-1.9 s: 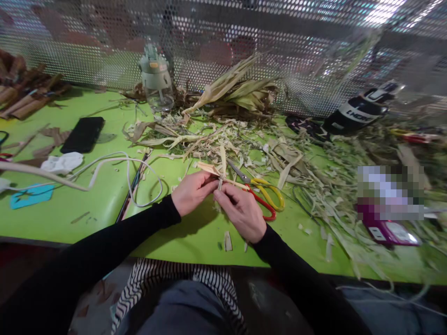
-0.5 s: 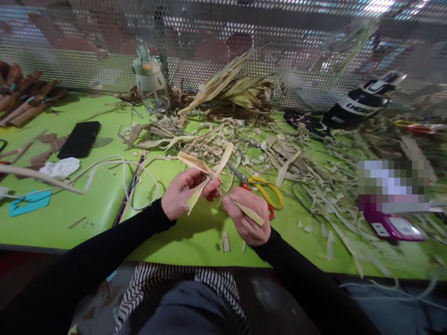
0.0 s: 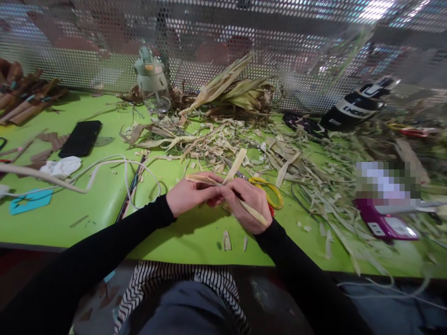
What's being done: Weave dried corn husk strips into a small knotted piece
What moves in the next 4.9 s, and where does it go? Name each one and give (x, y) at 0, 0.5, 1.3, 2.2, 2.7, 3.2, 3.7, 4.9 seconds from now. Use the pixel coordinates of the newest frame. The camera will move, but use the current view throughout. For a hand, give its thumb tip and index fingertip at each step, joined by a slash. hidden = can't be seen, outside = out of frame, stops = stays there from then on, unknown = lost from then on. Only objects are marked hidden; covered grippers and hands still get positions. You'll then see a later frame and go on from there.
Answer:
knotted corn husk strip piece: (220, 184) (221, 184) (223, 181) (226, 181) (222, 174) (212, 171) (222, 168) (221, 181)
left hand: (228, 188)/(225, 184) (222, 181)/(222, 185) (219, 181)/(215, 180) (227, 187)/(224, 175) (219, 176)/(220, 166) (213, 167)/(211, 166) (212, 179)/(218, 160) (230, 190)/(222, 180)
right hand: (222, 188)/(226, 199) (227, 180)/(225, 180) (218, 185)/(219, 179) (230, 179)/(231, 179) (209, 194)/(212, 203) (216, 188)/(217, 195) (245, 170)/(243, 176) (229, 180)/(227, 178)

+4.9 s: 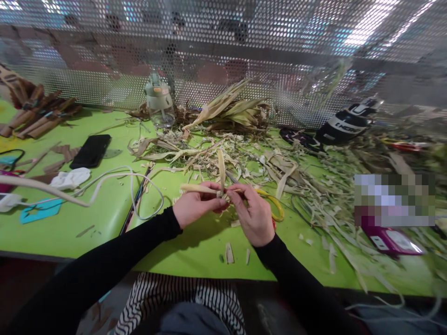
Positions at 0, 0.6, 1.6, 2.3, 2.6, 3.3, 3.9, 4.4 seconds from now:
knotted corn husk strip piece: (222, 193) (219, 194) (219, 193) (224, 202) (222, 203) (219, 205) (222, 210) (224, 210)
left hand: (230, 201)/(223, 192) (228, 205)/(226, 200) (223, 197)/(224, 207) (227, 210)/(222, 217) (228, 215)/(224, 222) (229, 206)/(224, 213) (222, 209)/(223, 214) (229, 217)/(224, 228)
right hand: (229, 192)/(227, 190) (222, 200)/(220, 195) (228, 197)/(224, 193) (226, 195)/(224, 191) (224, 197)/(219, 187) (225, 203)/(218, 203) (226, 215)/(220, 207) (227, 203)/(224, 199)

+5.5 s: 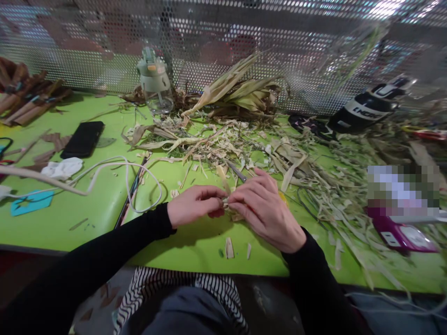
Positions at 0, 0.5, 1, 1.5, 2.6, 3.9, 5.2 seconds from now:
knotted corn husk strip piece: (226, 201) (230, 203) (229, 203) (227, 203) (234, 204) (236, 196) (222, 188)
left hand: (223, 205)/(230, 205) (228, 208)/(234, 203) (235, 209)/(236, 206) (233, 207)/(234, 206) (234, 206)/(235, 209) (228, 199)/(236, 186) (231, 193)/(226, 194)
right hand: (233, 201)/(231, 203) (235, 203)/(234, 207) (240, 201)/(235, 207) (235, 203)/(231, 206) (239, 199)/(236, 197) (251, 189)/(246, 186) (223, 200)/(229, 212)

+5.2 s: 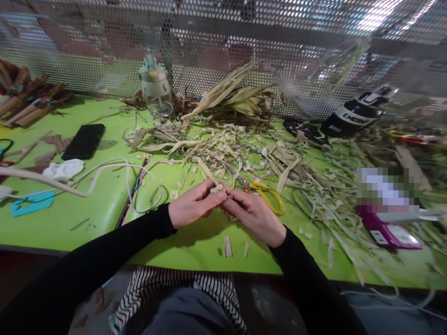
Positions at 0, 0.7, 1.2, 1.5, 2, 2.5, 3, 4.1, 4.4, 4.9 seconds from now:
knotted corn husk strip piece: (220, 189) (221, 186) (230, 214) (228, 203) (224, 204) (219, 186) (221, 189) (218, 187) (219, 190) (222, 189)
left hand: (229, 193)/(224, 194) (217, 184)/(222, 190) (241, 216)/(238, 229) (232, 198)/(237, 210) (231, 195)/(234, 208) (220, 192)/(229, 185) (219, 191)/(214, 196) (223, 191)/(220, 185) (224, 190)/(221, 190) (227, 197)/(227, 189)
right hand: (221, 200)/(227, 212) (226, 194)/(224, 187) (222, 196)/(225, 202) (238, 180)/(230, 185) (225, 192)/(233, 205) (250, 175)/(244, 195) (223, 198)/(232, 214) (220, 197)/(224, 209) (221, 203)/(230, 217) (229, 190)/(229, 189)

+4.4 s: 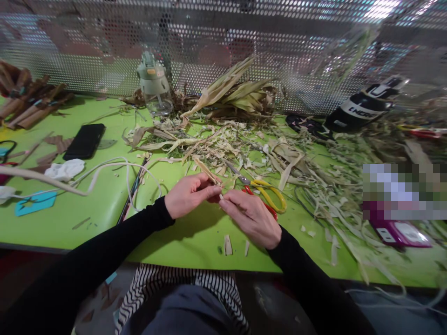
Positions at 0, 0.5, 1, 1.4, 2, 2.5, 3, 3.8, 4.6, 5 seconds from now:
knotted corn husk strip piece: (219, 188) (222, 187) (224, 193) (225, 200) (227, 208) (222, 188) (216, 189) (218, 192) (217, 187) (219, 193)
left hand: (224, 188)/(221, 188) (227, 194)/(227, 187) (218, 195)/(217, 189) (225, 206)/(218, 195) (225, 217)/(229, 201) (228, 191)/(223, 185) (227, 188)/(219, 187) (228, 199)/(220, 189) (215, 184)/(213, 177) (223, 199)/(223, 192)
right hand: (220, 201)/(230, 215) (229, 188)/(229, 187) (231, 204)/(227, 200) (231, 202)/(226, 195) (234, 187)/(233, 193) (227, 192)/(232, 189) (217, 201)/(213, 200) (224, 195)/(227, 194) (224, 198)/(218, 196) (226, 192)/(225, 191)

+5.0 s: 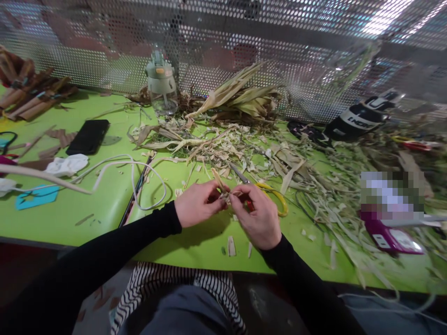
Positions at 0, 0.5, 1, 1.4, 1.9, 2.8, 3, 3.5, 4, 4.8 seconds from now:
knotted corn husk strip piece: (225, 195) (224, 193) (220, 184) (226, 193) (230, 193) (221, 191) (228, 202) (229, 200) (222, 191) (226, 193)
left hand: (229, 201)/(228, 194) (227, 195)/(226, 189) (220, 188)/(221, 180) (227, 197)/(228, 197) (235, 199)/(229, 204) (227, 194)/(224, 193) (233, 206)/(227, 214) (230, 195)/(232, 203) (228, 190)/(230, 191) (231, 188)/(234, 190)
right hand: (232, 194)/(231, 193) (229, 199)/(230, 197) (236, 188)/(237, 182) (231, 190)/(233, 190) (236, 189)/(236, 194) (239, 193)/(241, 210) (232, 191)/(231, 193) (240, 182)/(234, 185) (244, 189)/(241, 181) (238, 192)/(238, 195)

